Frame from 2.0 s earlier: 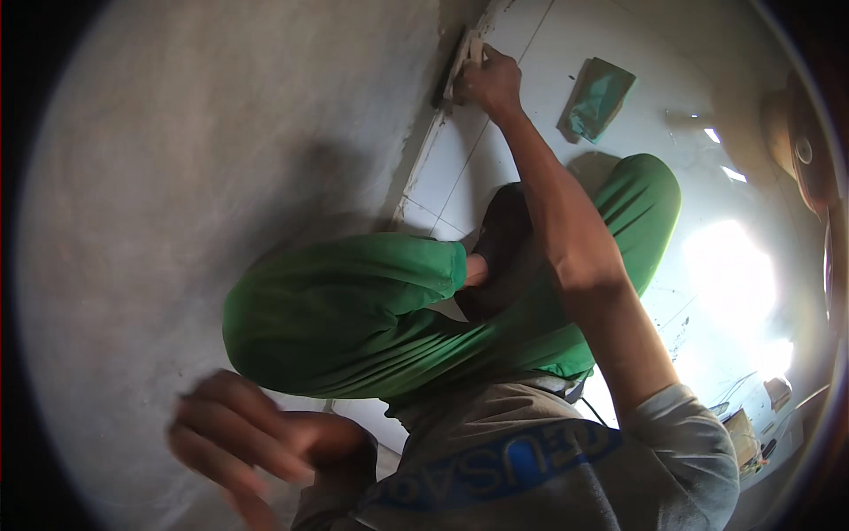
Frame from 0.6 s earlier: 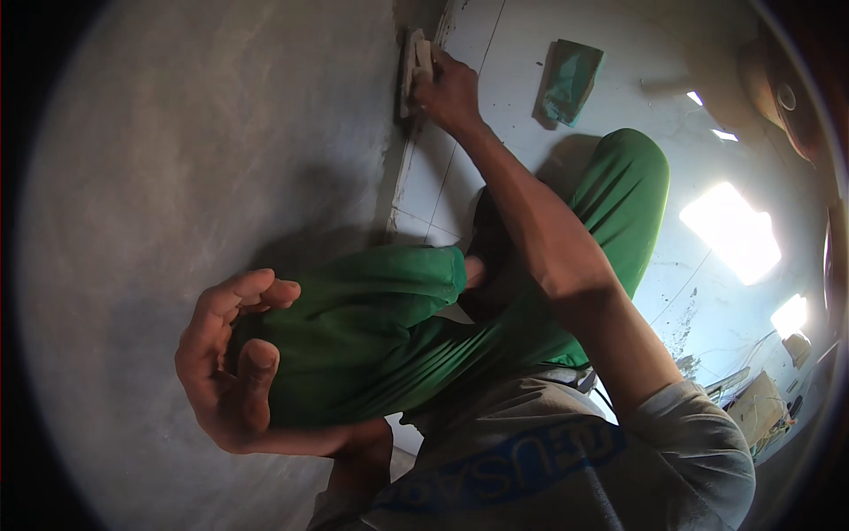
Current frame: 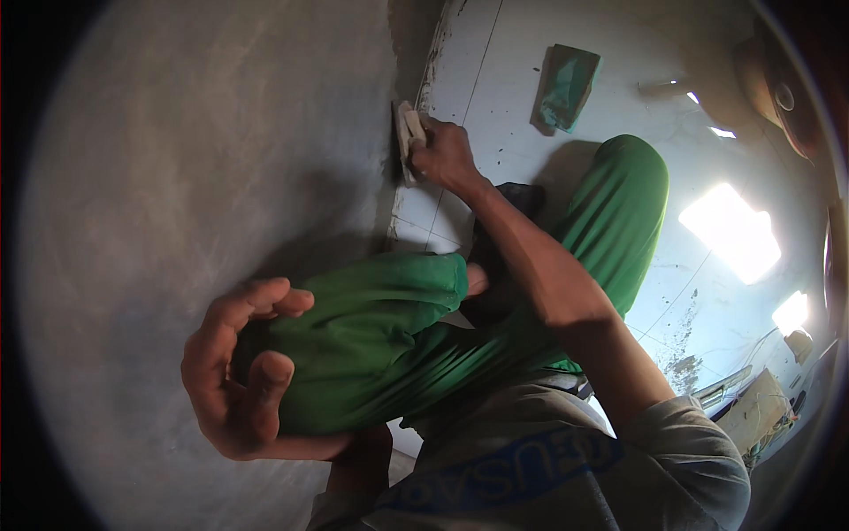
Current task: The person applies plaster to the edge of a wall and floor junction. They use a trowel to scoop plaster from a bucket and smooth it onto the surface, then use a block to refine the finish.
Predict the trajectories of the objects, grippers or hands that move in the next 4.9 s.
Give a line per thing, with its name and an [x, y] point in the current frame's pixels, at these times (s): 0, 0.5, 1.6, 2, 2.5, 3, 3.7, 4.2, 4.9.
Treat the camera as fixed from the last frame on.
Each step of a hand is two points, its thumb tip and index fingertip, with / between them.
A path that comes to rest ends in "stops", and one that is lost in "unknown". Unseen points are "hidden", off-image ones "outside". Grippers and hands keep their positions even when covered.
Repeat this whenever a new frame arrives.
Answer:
wooden-handled plastering trowel: [407, 139] [429, 127] [404, 216] [550, 109] [649, 149] [656, 149] [756, 109] hidden hidden
green plastic float block: [566, 88] [566, 88] [566, 88] [566, 88] [575, 92] [610, 85] outside outside outside
left hand: [279, 367]/[271, 279] [300, 372]/[277, 332] [277, 421]/[259, 304] [321, 147]/[331, 127] [565, 99]/[531, 77] [573, 80]/[553, 64] outside outside outside/[589, 15]
right hand: [418, 129]/[421, 108] [438, 119]/[438, 99] [415, 213]/[413, 200] [566, 122]/[551, 106] [663, 161]/[655, 136] [671, 162]/[658, 132] [769, 129]/[773, 75] unknown

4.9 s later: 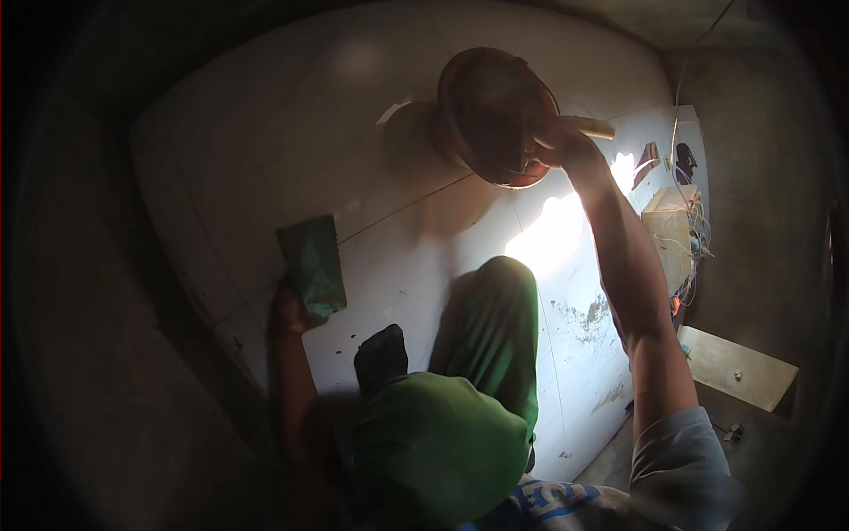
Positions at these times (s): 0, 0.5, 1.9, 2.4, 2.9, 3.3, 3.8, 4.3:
wooden-handled plastering trowel: [524, 137] [513, 140] [195, 303] [186, 256] [172, 224] [184, 257] [172, 205] [152, 218]
green plastic float block: [313, 265] [312, 261] [296, 358] [295, 357] [291, 354] hidden hidden hidden
left hand: [296, 270]/[318, 266] [297, 270]/[313, 264] [289, 376]/[305, 358] [313, 379]/[308, 361] [284, 381]/[299, 360] unknown
right hand: [509, 113]/[492, 106] [512, 95]/[485, 80] [191, 285]/[189, 272] [189, 252]/[182, 239] [180, 225]/[178, 216] [180, 246]/[179, 237] [178, 210]/[173, 196] [167, 220]/[164, 207]

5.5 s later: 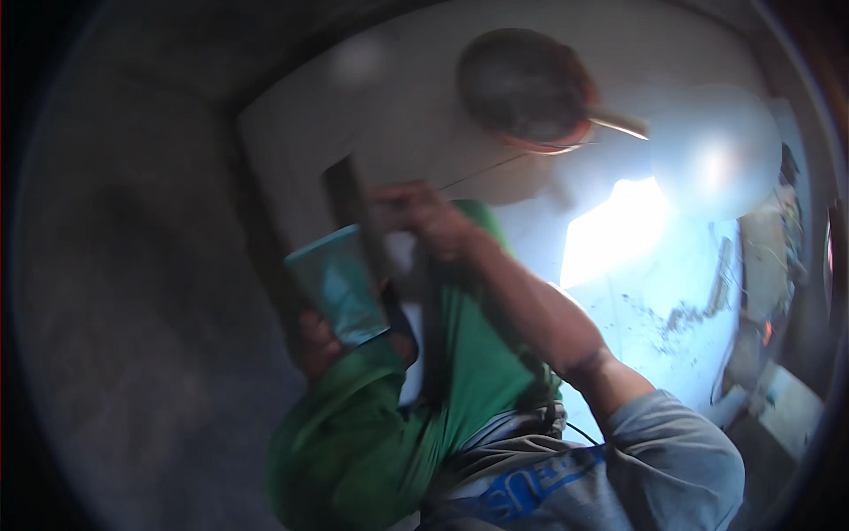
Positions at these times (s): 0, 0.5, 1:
wooden-handled plastering trowel: [353, 212] [373, 189] [408, 144]
green plastic float block: [340, 285] [367, 224] [401, 166]
scoop with pale round handle: [616, 122] [636, 120] [629, 107]
left hand: [323, 266]/[342, 252] [352, 231]/[368, 221] [393, 171]/[405, 165]
right hand: [388, 216]/[376, 199] [621, 107]/[637, 94] [650, 119]/[641, 99]

